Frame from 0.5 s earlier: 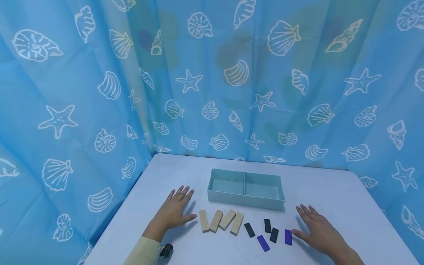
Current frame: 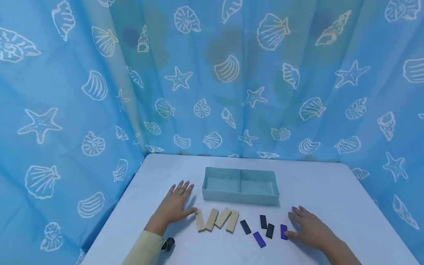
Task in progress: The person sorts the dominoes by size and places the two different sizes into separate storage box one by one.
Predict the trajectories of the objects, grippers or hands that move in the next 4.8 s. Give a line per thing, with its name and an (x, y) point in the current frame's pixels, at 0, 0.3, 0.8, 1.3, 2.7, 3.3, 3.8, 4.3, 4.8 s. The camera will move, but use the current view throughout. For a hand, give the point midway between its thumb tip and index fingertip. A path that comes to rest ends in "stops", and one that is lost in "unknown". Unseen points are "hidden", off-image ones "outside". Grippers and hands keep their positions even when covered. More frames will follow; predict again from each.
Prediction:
purple domino: (284, 232) (284, 232) (284, 227) (281, 217) (249, 183) (246, 184) (243, 185) stops
right hand: (286, 222) (283, 224) (282, 225) (281, 213) (252, 178) (248, 179) (247, 181) stops

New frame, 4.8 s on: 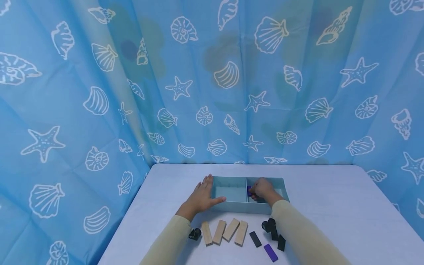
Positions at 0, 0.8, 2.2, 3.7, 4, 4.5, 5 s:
right hand: (253, 190) (254, 190) (265, 193) (278, 234) (278, 238) (275, 243) (269, 245)

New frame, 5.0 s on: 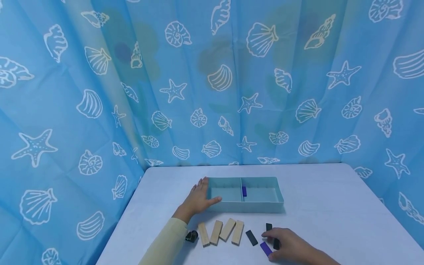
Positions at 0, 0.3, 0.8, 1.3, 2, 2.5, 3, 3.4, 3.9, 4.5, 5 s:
purple domino: (266, 250) (266, 250) (267, 249) (266, 248) (266, 242) (265, 238) (264, 230) (262, 220) (259, 211) (259, 200) (255, 193)
right hand: (265, 243) (263, 245) (265, 246) (264, 246) (265, 239) (264, 235) (264, 227) (262, 218) (259, 209) (258, 198) (256, 190)

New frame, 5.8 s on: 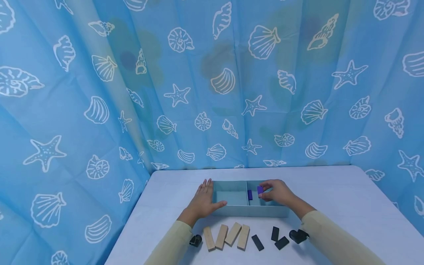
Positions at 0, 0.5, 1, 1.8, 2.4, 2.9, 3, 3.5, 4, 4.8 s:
right hand: (260, 189) (258, 191) (261, 192) (259, 194) (259, 194) (258, 191) (259, 191) (262, 191) (265, 195) (260, 227)

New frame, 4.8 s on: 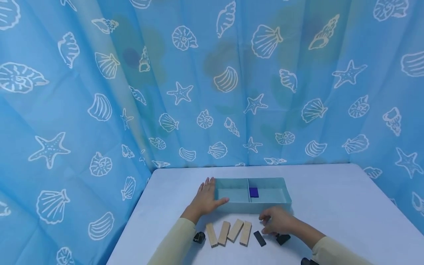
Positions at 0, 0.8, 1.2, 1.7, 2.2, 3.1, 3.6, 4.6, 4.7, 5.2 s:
black domino: (260, 239) (260, 239) (260, 239) (260, 240) (261, 234) (261, 197) (262, 189) (262, 191) stops
right hand: (261, 224) (263, 231) (263, 234) (261, 233) (261, 225) (262, 189) (263, 182) (264, 187) stops

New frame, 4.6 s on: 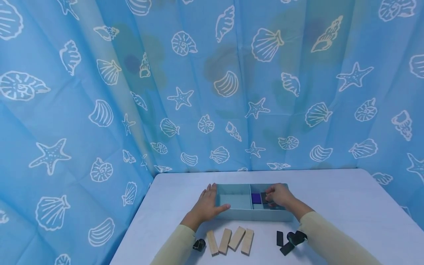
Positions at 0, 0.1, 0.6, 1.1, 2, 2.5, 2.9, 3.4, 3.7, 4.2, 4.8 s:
right hand: (267, 193) (267, 193) (268, 195) (268, 196) (267, 196) (267, 195) (267, 193) (267, 194) (269, 196) (274, 202) (277, 214)

